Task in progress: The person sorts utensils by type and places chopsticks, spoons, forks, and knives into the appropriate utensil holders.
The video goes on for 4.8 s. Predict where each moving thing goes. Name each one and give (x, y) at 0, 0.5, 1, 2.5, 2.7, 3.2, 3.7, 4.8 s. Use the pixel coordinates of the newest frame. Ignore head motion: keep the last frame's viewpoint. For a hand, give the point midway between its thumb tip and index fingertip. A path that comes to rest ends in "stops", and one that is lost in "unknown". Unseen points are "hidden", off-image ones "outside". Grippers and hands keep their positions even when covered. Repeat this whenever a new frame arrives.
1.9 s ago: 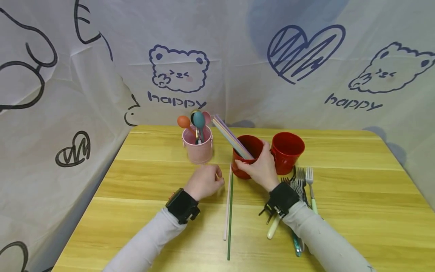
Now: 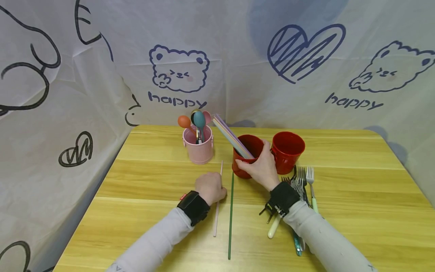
pale pink straw: (218, 199) (214, 195) (211, 178) (216, 117) (226, 123) (237, 133) stops
left hand: (219, 188) (217, 186) (211, 170) (216, 120) (224, 124) (229, 151) (224, 163) (229, 201)

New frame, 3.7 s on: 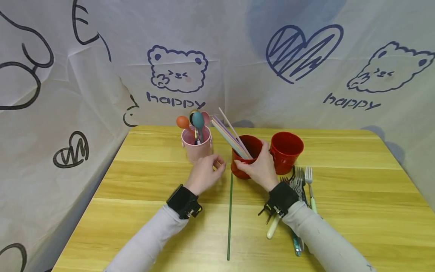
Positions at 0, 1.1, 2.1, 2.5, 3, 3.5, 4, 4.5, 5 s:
green straw: (230, 215) (230, 215) (213, 209) (213, 201) (213, 184) (210, 164) (201, 134) (213, 130) (227, 142)
left hand: (223, 164) (228, 201) (216, 199) (216, 192) (213, 176) (208, 158) (203, 134) (215, 132) (222, 152)

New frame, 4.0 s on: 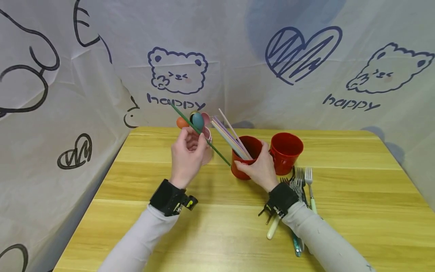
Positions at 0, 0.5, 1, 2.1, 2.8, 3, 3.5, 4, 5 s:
green straw: (201, 135) (213, 132) (223, 141) stops
small fork with pale green handle: (311, 195) (311, 195) (311, 195) (311, 195) (311, 195) (311, 195) (311, 195) (313, 198) (322, 164)
left hand: (203, 135) (215, 134) (222, 153) (240, 176) (285, 150) (289, 147) (285, 144) (284, 142) (281, 150)
right hand: (243, 150) (243, 150) (243, 150) (255, 154) (304, 180) (308, 189) (305, 196) (306, 197) (316, 156)

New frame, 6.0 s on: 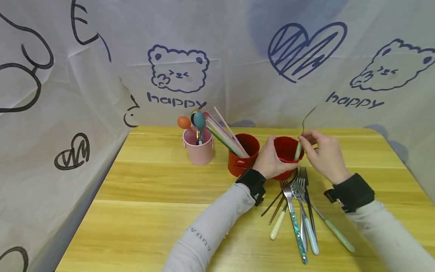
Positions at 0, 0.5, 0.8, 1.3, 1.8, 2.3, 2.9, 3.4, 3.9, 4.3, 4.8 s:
small fork with pale green handle: (302, 133) (293, 143) stops
right hand: (295, 138) (301, 147) (306, 162) (309, 193) (311, 209) (311, 212) (312, 212) (313, 211) (312, 198) (309, 198) (311, 195)

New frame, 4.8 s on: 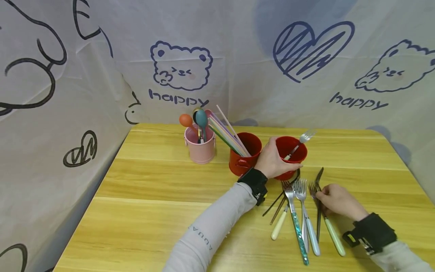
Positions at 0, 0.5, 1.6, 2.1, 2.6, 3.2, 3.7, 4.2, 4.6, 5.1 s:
black fork: (319, 202) (320, 191) (331, 130) (320, 134) (299, 138) stops
long fork with pale green handle: (326, 218) (326, 218) (326, 218) (326, 218) (326, 218) (326, 218) (324, 218) (326, 219) (326, 216) (323, 204)
right hand: (312, 195) (312, 182) (321, 129) (311, 136) (311, 145) (308, 188) (312, 206) (312, 209) (313, 205) (311, 192)

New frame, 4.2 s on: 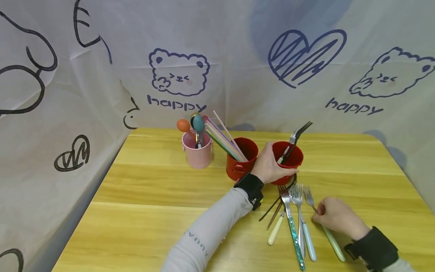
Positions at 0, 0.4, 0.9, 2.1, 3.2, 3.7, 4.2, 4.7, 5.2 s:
long fork with pale green handle: (323, 223) (323, 221) (319, 208) (334, 133) (294, 149) stops
right hand: (310, 214) (310, 209) (308, 196) (325, 132) (306, 150) (300, 182) (296, 203) (296, 213) (297, 210)

